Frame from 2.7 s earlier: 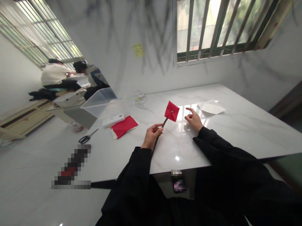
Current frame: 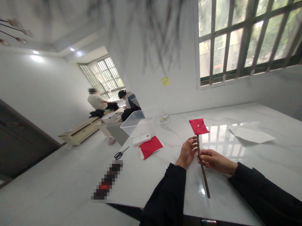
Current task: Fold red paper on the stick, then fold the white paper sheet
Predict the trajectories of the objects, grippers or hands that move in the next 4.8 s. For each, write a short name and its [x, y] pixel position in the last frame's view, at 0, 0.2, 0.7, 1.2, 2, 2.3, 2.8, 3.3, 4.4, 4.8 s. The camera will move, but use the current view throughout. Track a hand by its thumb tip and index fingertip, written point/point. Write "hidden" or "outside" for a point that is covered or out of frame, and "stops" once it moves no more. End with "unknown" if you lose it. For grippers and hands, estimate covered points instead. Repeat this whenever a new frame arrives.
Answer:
red folded paper: [199, 126] [191, 134] [188, 138] [192, 140] [193, 140] [194, 139] [195, 141] [193, 143] [194, 146] [195, 146]
brown wooden stick: [202, 164] [204, 175] [208, 179] [203, 184] [199, 183] [198, 183] [212, 170] stops
small metal pin: [198, 126] [191, 134] [188, 135] hidden hidden hidden [195, 138] hidden hidden hidden
left hand: [193, 140]/[196, 139] [186, 137]/[188, 137] [187, 137]/[187, 139] [191, 139]/[193, 141] [192, 141]/[193, 144] [192, 141]/[193, 143] [187, 136]/[185, 135] [195, 143]/[192, 141] [196, 144]/[194, 143] [196, 145]/[195, 143]
right hand: [199, 158]/[196, 158] [200, 167]/[197, 169] [200, 155]/[195, 151] [196, 142]/[195, 141] [198, 144]/[196, 142] [199, 143]/[198, 141] [199, 142]/[199, 140] [197, 143]/[198, 138] [195, 147]/[195, 145] [195, 147]/[195, 146]

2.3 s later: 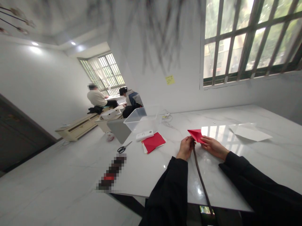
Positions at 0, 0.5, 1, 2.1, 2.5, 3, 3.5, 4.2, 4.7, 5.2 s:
red folded paper: [196, 135] [197, 137] [196, 139] [196, 141] [197, 142] [196, 142] [197, 142] [197, 142] [195, 140] [194, 135]
brown wooden stick: [200, 175] [213, 163] stops
small metal pin: hidden [197, 135] hidden hidden hidden hidden hidden hidden hidden [217, 120]
left hand: [195, 136]/[195, 138] [190, 132]/[187, 131] [197, 139]/[194, 137] [197, 140]/[196, 139] [198, 140]/[196, 139] [197, 140]/[196, 138] [198, 141]/[196, 139] [197, 141]/[195, 139] [194, 138]/[193, 137] [192, 134]/[192, 133]
right hand: [201, 138]/[200, 137] [201, 138]/[201, 136] [199, 139]/[200, 134] [198, 142]/[197, 140] [197, 142]/[197, 142] [198, 142]/[196, 141] [198, 141]/[197, 141] [203, 138]/[202, 140] [220, 135]/[219, 136] [216, 126]/[214, 122]

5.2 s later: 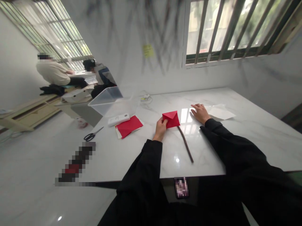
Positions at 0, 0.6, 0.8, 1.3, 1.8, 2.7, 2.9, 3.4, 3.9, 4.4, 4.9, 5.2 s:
red folded paper: [171, 119] [174, 118] [176, 122] [179, 116] [179, 117] [178, 118] [176, 118] [178, 119] [175, 119] [174, 121] stops
left hand: [168, 119]/[169, 117] [172, 119]/[167, 114] [177, 124]/[167, 112] [178, 124]/[165, 110] [177, 124]/[170, 113] [170, 119]/[167, 117] [166, 119]/[162, 119] [168, 120]/[166, 115] [164, 118]/[163, 114] [164, 116]/[162, 113] [162, 113]/[165, 113] [165, 116]/[168, 116]
right hand: [192, 110]/[190, 106] [179, 120]/[179, 118] [181, 117]/[182, 117] [184, 115]/[186, 115] [183, 117]/[183, 113] [186, 115]/[189, 111] [184, 117]/[186, 113] [184, 118]/[181, 112] [182, 119]/[180, 115] stops

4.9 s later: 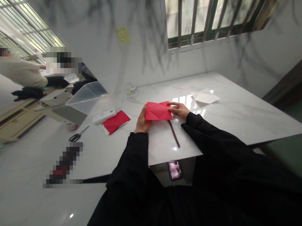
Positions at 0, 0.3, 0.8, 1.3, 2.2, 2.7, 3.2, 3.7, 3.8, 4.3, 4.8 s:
red folded paper: [158, 111] [158, 113] [128, 108] [115, 123] [111, 124] [115, 122] stops
white paper sheet: [206, 97] [206, 97] [206, 97] [206, 97] [206, 97] [206, 97] [202, 98] [177, 111] [171, 113] [151, 108] [153, 105]
left hand: [146, 105]/[150, 105] [150, 108]/[154, 108] [116, 103]/[119, 102] [124, 127]/[126, 122] [134, 118]/[131, 112] [144, 115]/[146, 117] [139, 115]/[141, 116] [152, 108]/[153, 107] [146, 106]/[150, 107] [153, 110]/[146, 105] [154, 111]/[149, 107]
right hand: [168, 109]/[166, 105] [168, 111]/[166, 106] [170, 104]/[167, 104] [172, 103]/[170, 105] [171, 108]/[170, 107] [174, 108]/[172, 107] [199, 105]/[198, 100] [185, 100]/[183, 100] [179, 101]/[176, 101] [165, 109]/[163, 112] [164, 109]/[166, 110]

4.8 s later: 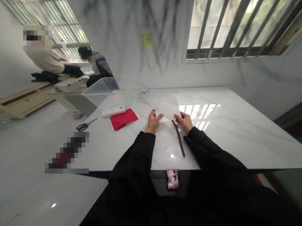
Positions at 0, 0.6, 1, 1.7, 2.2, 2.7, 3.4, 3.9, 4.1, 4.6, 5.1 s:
white paper sheet: [167, 109] [169, 114] [170, 112] [169, 115] [168, 116] [171, 117] stops
left hand: [164, 114]/[158, 109] [163, 112]/[159, 109] [150, 107]/[161, 106] [165, 115]/[162, 111] [166, 115]/[162, 111] [168, 117]/[165, 112] [169, 118]/[167, 112] [170, 119]/[168, 113] [168, 115]/[169, 115] [168, 115]/[168, 116] [169, 116]/[168, 117]
right hand: [174, 115]/[175, 116] [176, 115]/[178, 116] [177, 114]/[179, 115] [180, 109]/[176, 116] [172, 117]/[174, 118] [172, 118]/[173, 121] stops

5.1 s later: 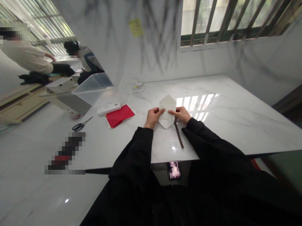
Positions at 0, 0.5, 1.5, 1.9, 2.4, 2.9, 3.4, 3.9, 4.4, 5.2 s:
white paper sheet: [167, 112] [167, 112] [171, 108] [171, 107] [172, 107] [172, 107] [172, 107] [172, 107] [172, 107] [169, 107]
left hand: [165, 109]/[165, 111] [166, 109]/[165, 111] [159, 105]/[162, 105] [167, 115]/[165, 102] [172, 116]/[169, 114] [174, 118]/[171, 117] [174, 119]/[172, 119] [173, 116]/[170, 112] [173, 118]/[170, 115] [171, 113]/[165, 102]
right hand: [168, 111]/[170, 114] [167, 112]/[169, 114] [171, 105]/[174, 109] [173, 104]/[178, 109] [171, 106]/[174, 111] [172, 106]/[174, 110] [172, 106]/[175, 110] [171, 107]/[174, 111] [170, 107]/[173, 110] [168, 109]/[171, 113]

